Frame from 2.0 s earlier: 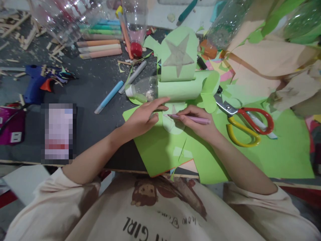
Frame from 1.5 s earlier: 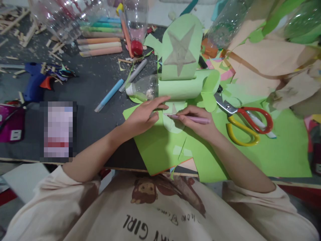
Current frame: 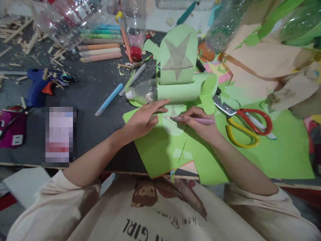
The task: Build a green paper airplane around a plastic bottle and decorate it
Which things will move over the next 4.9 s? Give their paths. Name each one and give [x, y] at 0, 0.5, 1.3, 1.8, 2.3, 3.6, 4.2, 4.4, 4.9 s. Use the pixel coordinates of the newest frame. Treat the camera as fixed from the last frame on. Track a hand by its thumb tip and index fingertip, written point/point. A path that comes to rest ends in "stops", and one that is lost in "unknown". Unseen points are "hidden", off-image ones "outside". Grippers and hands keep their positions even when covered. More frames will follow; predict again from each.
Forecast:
pink marker pen: [193, 120] [191, 122] [193, 121] [192, 120] [193, 120] [194, 121] [193, 123] [197, 123] [192, 130]
right hand: [179, 117]/[182, 122] [177, 119]/[181, 124] [179, 119]/[183, 124] [180, 118]/[181, 122] [180, 118]/[182, 122] [177, 120]/[179, 120] [176, 123]/[178, 127] [178, 122]/[181, 125] [176, 128]/[177, 134]

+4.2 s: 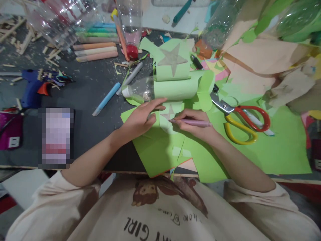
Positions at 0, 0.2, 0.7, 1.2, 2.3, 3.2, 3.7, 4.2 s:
pink marker pen: [191, 122] [195, 122] [190, 129] [191, 132] [191, 129] [191, 130] [192, 130] [197, 124]
right hand: [174, 122]/[177, 126] [176, 120]/[179, 124] [174, 127]/[176, 132] [174, 129]/[176, 135] [175, 128]/[177, 132] [175, 128]/[178, 132] [176, 128]/[179, 132] [178, 121]/[181, 125]

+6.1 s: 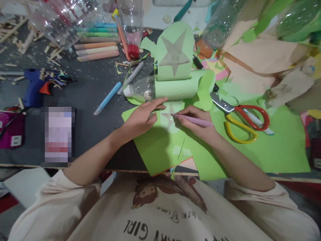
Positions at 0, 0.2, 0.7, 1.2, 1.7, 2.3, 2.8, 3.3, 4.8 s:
pink marker pen: [192, 120] [197, 118] [198, 119] [195, 118] [197, 122] [196, 126] [192, 123] [192, 123] [195, 121]
right hand: [178, 118]/[179, 119] [180, 117]/[182, 120] [182, 117]/[183, 121] [181, 117]/[182, 120] [182, 120]/[184, 125] [178, 124]/[180, 129] [177, 121]/[177, 122] [177, 122]/[177, 124] [178, 120]/[182, 124]

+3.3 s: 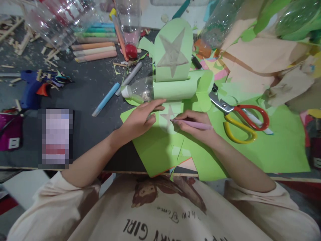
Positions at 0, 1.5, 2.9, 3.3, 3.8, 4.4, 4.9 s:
pink marker pen: [191, 124] [193, 122] [195, 121] [198, 118] [195, 119] [197, 119] [198, 118]
right hand: [175, 123]/[176, 125] [177, 120]/[181, 124] [179, 119]/[181, 123] [179, 116]/[185, 122] [179, 117]/[186, 124] [180, 118]/[189, 125] [181, 119]/[190, 124]

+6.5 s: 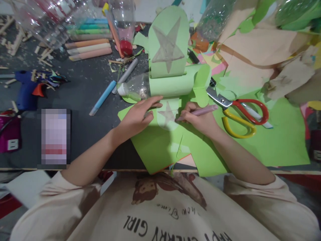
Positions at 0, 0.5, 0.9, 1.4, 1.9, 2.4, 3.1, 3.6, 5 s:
pink marker pen: [197, 112] [198, 113] [196, 109] [198, 109] [199, 109] [199, 108] [199, 108] [201, 107] [198, 111]
right hand: [180, 115]/[190, 118] [181, 116]/[190, 119] [177, 109]/[178, 111] [179, 109]/[179, 113] [180, 108]/[180, 114] [181, 107]/[181, 112] [182, 107]/[182, 113] [183, 106]/[183, 112] [176, 111]/[181, 116]

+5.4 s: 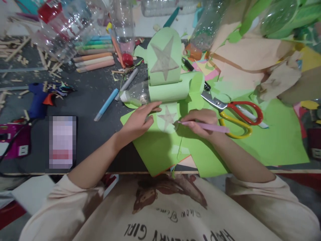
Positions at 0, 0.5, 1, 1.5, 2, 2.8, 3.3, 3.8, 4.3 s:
pink marker pen: [203, 126] [227, 111] [220, 90] [202, 102] [193, 106] [192, 111] [192, 111] hidden hidden
green paper and bottle airplane: [167, 91] [167, 91] [171, 88] [165, 78] [156, 75] stops
green paper sheet: [156, 143] [156, 143] [156, 143] [156, 143] [156, 143] [156, 143] [157, 137] [153, 141] [159, 135]
left hand: [150, 117]/[161, 103] [148, 113]/[158, 104] [145, 110]/[157, 104] [147, 108]/[156, 103] [140, 101]/[147, 95] [137, 129]/[141, 120] [157, 137]/[160, 126] [128, 159]/[133, 151] [136, 135]/[137, 118]
right hand: [185, 123]/[179, 127] [212, 108]/[210, 97] [199, 90]/[208, 79] [187, 103]/[191, 86] [180, 103]/[180, 94] [162, 134]/[151, 126] [161, 126]/[148, 117] [177, 109]/[170, 101] [176, 113]/[172, 103]

